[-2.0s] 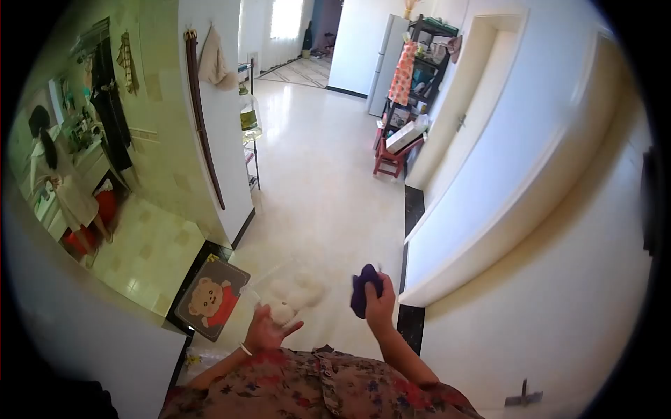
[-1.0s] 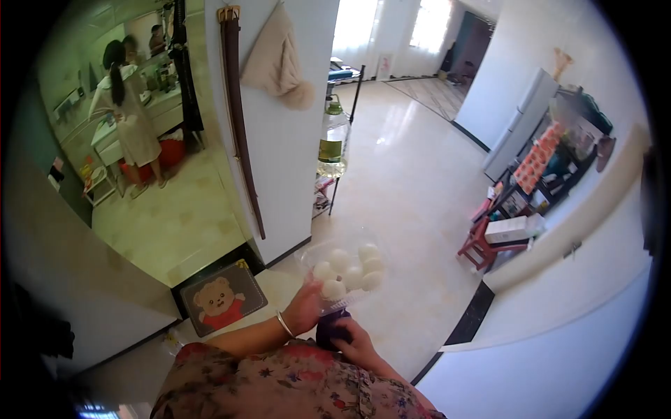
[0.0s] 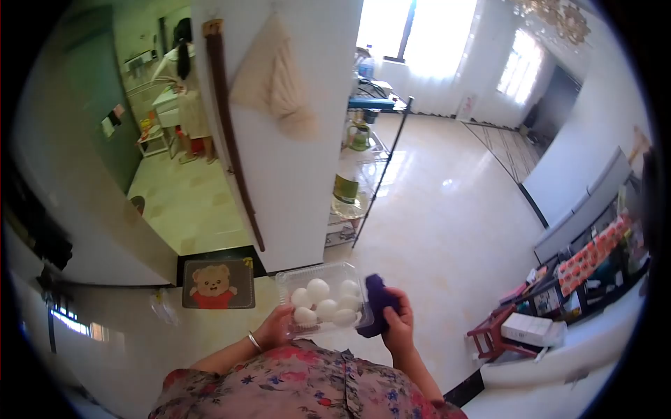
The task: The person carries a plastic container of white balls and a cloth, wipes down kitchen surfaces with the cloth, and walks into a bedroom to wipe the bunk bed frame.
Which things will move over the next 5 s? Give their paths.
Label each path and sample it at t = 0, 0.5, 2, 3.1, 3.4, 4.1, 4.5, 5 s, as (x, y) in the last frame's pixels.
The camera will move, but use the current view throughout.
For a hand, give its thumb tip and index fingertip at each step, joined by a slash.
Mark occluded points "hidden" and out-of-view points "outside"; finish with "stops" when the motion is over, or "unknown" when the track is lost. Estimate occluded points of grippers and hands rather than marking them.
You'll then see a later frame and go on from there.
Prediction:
clear plastic container of white balls: (324, 300) (364, 279) (461, 155) (429, 106) (418, 98) (416, 80) (411, 76) (404, 62)
purple cloth: (377, 306) (381, 325) (464, 188) (444, 116) (432, 102) (425, 86) (423, 83) (415, 71)
left hand: (293, 306)/(307, 295) (348, 279)/(354, 265) (454, 150)/(450, 153) (428, 106)/(419, 110) (417, 97)/(408, 100) (415, 78)/(410, 81) (410, 74)/(407, 77) (401, 60)/(399, 63)
right hand: (383, 308)/(385, 290) (384, 284)/(382, 279) (463, 176)/(456, 175) (443, 110)/(438, 111) (432, 98)/(428, 99) (424, 83)/(420, 83) (424, 81)/(420, 82) (417, 70)/(414, 71)

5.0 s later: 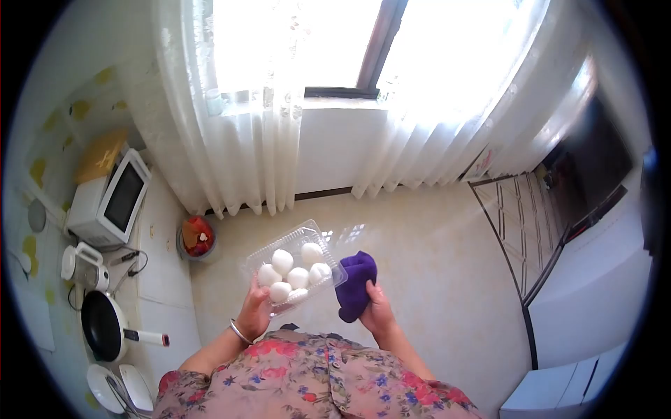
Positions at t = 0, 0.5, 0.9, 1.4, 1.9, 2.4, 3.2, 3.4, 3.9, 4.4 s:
clear plastic container of white balls: (295, 269) (343, 177) (327, 154) (309, 118) (316, 112) (335, 104) (333, 150) (332, 153) (327, 191) (310, 263)
purple cloth: (355, 285) (400, 191) (365, 180) (343, 97) (296, 97) (367, 102) (311, 106) (295, 108) (335, 133) (275, 192)
left hand: (267, 291)/(272, 268) (331, 183)/(327, 180) (320, 160)/(314, 159) (302, 121)/(296, 124) (321, 111)/(304, 118) (332, 106)/(321, 109) (346, 152)/(329, 162) (347, 159)/(330, 169) (347, 202)/(326, 216) (335, 270)/(319, 291)
right hand: (366, 282)/(355, 274) (408, 191)/(402, 183) (370, 167)/(361, 170) (354, 101)/(356, 106) (298, 103)/(294, 97) (369, 108)/(367, 100) (273, 117)/(267, 111) (283, 111)/(276, 105) (339, 131)/(335, 129) (265, 175)/(265, 196)

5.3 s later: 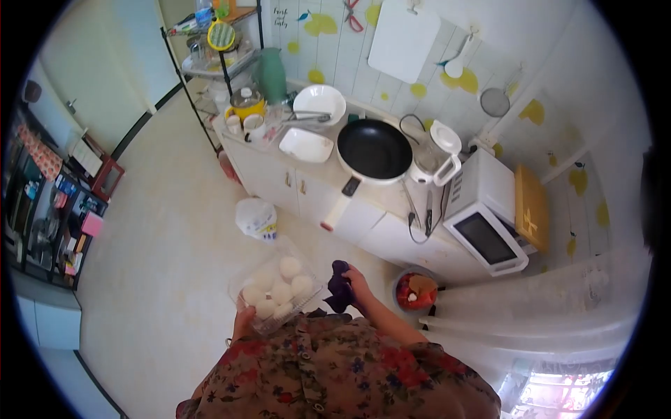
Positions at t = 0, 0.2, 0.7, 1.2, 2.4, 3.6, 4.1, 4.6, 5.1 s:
clear plastic container of white balls: (277, 288) (252, 227) (255, 190) (271, 174) (259, 182) (295, 181) (288, 178) (280, 173) (251, 177)
purple cloth: (340, 287) (337, 247) (339, 238) hidden (335, 195) (350, 175) (398, 210) (409, 218) (361, 167)
black frying pan with white handle: (374, 150) (374, 150) (375, 151) (373, 154) (378, 134) stops
metal ladle: (411, 205) (411, 205) (411, 205) (411, 205) (411, 205) (411, 205) (405, 192) (405, 195) (385, 135)
left hand: (252, 307)/(255, 284) (225, 242)/(235, 226) (228, 199)/(235, 192) (246, 178)/(252, 175) (234, 181)/(239, 180) (271, 168)/(275, 172) (261, 170)/(265, 174) (254, 171)/(257, 172) (223, 183)/(232, 181)
right hand: (342, 274)/(336, 264) (335, 221)/(340, 225) (327, 210)/(342, 212) (329, 216)/(342, 214) (335, 175)/(344, 181) (351, 187)/(349, 175) (402, 189)/(412, 195) (412, 201)/(414, 202) (368, 146)/(368, 149)

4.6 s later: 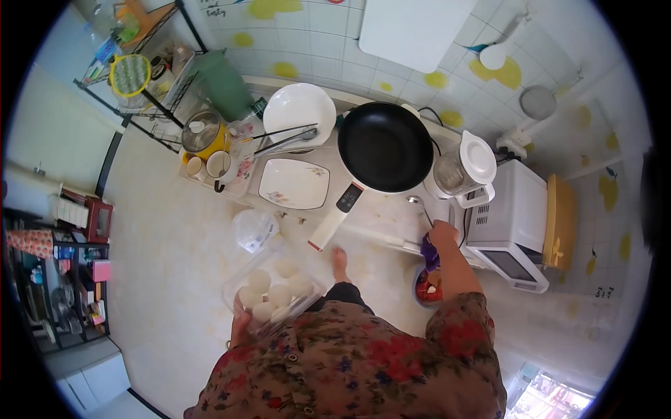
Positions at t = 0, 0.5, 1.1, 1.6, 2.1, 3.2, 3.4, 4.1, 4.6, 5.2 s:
clear plastic container of white balls: (273, 288) (240, 299) (201, 272) (183, 247) (190, 249) hidden hidden hidden hidden (398, 227)
purple cloth: (430, 252) (376, 236) (265, 140) (274, 145) (266, 149) (382, 208) (439, 210) (377, 213) (375, 219) (536, 217)
metal ladle: (423, 209) (398, 166) (305, 123) (304, 120) (308, 123) (304, 138) stops
left hand: (243, 315)/(244, 286) (214, 326)/(220, 298) (181, 302)/(188, 281) (153, 261)/(169, 242) (153, 255)/(173, 238) unknown
right hand: (433, 232)/(435, 229) (381, 208)/(380, 207) (276, 124)/(264, 124) (283, 126)/(270, 126) (274, 130)/(267, 132) (371, 215)/(375, 205) (436, 214)/(438, 207) (372, 225)/(370, 216) (368, 236)/(369, 221) (538, 233)/(552, 218)

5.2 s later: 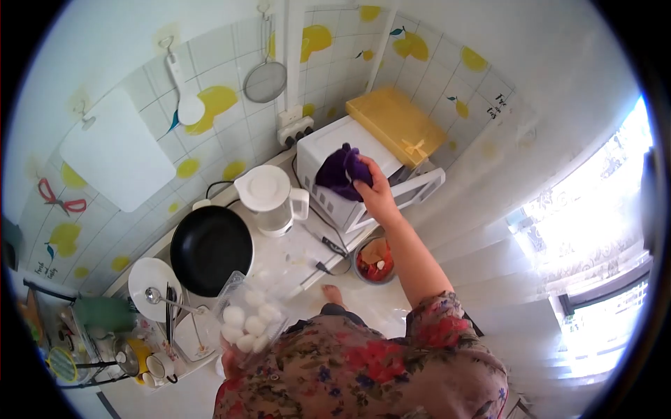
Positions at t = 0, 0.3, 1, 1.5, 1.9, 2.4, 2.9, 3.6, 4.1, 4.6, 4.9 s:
clear plastic container of white balls: (250, 316) (294, 271) (319, 246) (326, 235) (342, 224) (348, 218) (346, 222) (341, 227) (333, 263) (268, 355) (213, 389)
purple cloth: (342, 173) (358, 160) (340, 146) (354, 170) (354, 170) (354, 170) (354, 170) (354, 170) (338, 160) (398, 263) (396, 318)
left hand: (231, 333)/(236, 311) (280, 292)/(276, 276) (308, 275)/(296, 259) (313, 259)/(304, 246) (334, 244)/(320, 233) (342, 237)/(328, 225) (339, 242)/(321, 229) (335, 249)/(319, 234) (325, 290)/(312, 274) (287, 372)/(266, 362) (223, 413)/(209, 397)
right hand: (355, 184)/(353, 159) (351, 170)/(342, 158) (333, 161)/(326, 146) (404, 163)/(407, 133) (410, 161)/(410, 138) (411, 156)/(403, 134) (419, 148)/(410, 127) (387, 164)/(380, 143) (343, 167)/(332, 154) (411, 253)/(393, 248) (409, 305)/(390, 307)

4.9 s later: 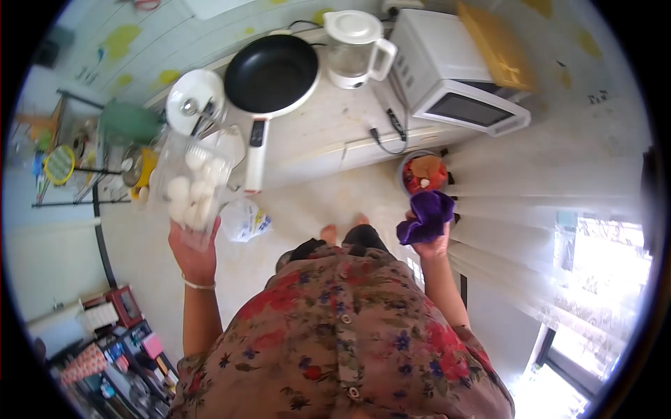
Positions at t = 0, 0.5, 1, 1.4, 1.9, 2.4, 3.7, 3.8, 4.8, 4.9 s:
clear plastic container of white balls: (194, 189) (254, 188) (392, 179) (429, 191) (430, 199) (370, 220) (392, 232) (414, 242) (381, 361) (347, 415)
purple cloth: (427, 218) (416, 251) (447, 282) (465, 291) (438, 271) (404, 209) (386, 290) (375, 311) (278, 315) (266, 319)
left hand: (187, 221)/(185, 200) (227, 218)/(236, 193) (368, 197)/(361, 175) (404, 199)/(413, 195) (417, 193)/(419, 194) (365, 204)/(361, 207) (401, 214)/(394, 208) (424, 224)/(418, 218) (406, 357)/(406, 353) outside/(369, 411)
right hand: (448, 208)/(428, 197) (435, 240)/(423, 224) (463, 274)/(456, 260) (481, 275)/(473, 272) (451, 259)/(447, 254) (415, 204)/(412, 205) (395, 295)/(394, 292) (387, 314)/(385, 311) (284, 325)/(285, 322) (270, 331)/(271, 327)

